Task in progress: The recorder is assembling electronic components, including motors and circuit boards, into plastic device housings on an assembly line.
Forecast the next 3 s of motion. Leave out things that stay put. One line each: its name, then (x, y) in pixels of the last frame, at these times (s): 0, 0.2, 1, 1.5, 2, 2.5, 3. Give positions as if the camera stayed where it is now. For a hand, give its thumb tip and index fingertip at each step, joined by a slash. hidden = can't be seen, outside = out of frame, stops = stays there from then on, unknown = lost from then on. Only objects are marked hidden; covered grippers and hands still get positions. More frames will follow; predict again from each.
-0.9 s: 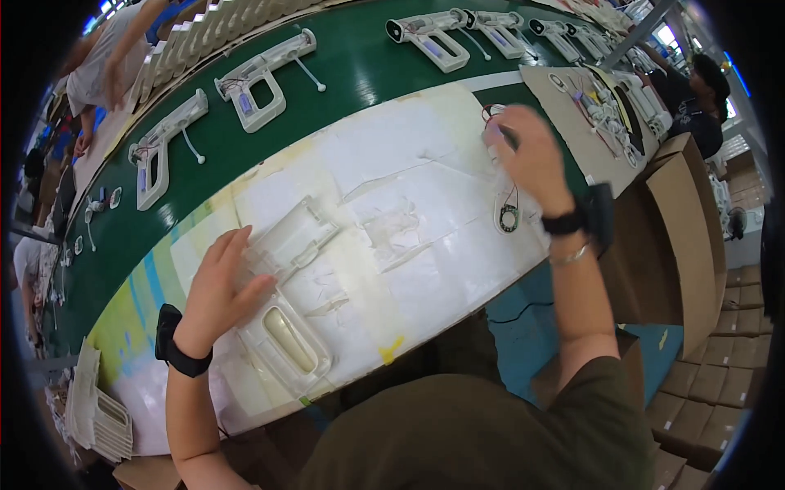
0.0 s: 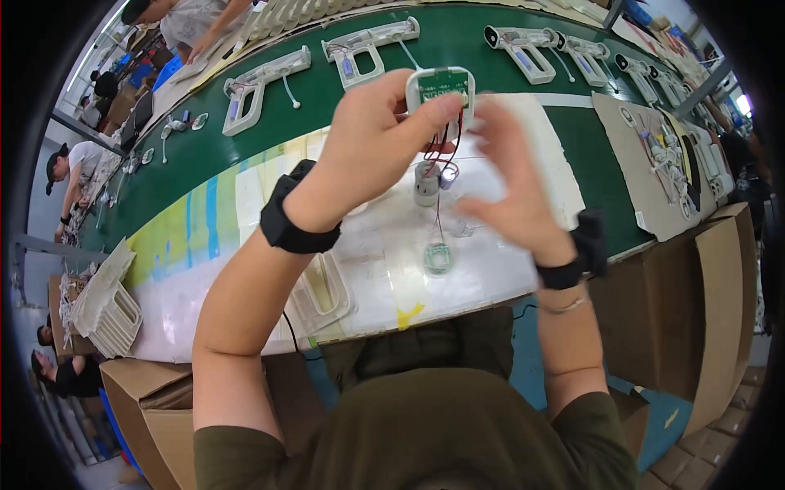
wired circuit board, motor and battery assembly: (438, 129) (418, 110) (336, 144) (284, 245) (285, 228) (290, 218) (291, 222)
white plastic gun-shaped housing half: (319, 269) (319, 269) (319, 269) (319, 269) (315, 258) stops
left hand: (463, 111)/(452, 111) (413, 72)/(410, 81) (287, 93)/(320, 108) (229, 229)/(256, 213) (262, 241)/(252, 232) (276, 229)/(259, 211) (275, 248)/(261, 220)
right hand: (444, 185)/(472, 102) (400, 185)/(434, 137) (383, 218)/(389, 183) (391, 267)/(379, 240) (327, 223)/(327, 206) (330, 228)/(332, 212) (335, 222)/(332, 215)

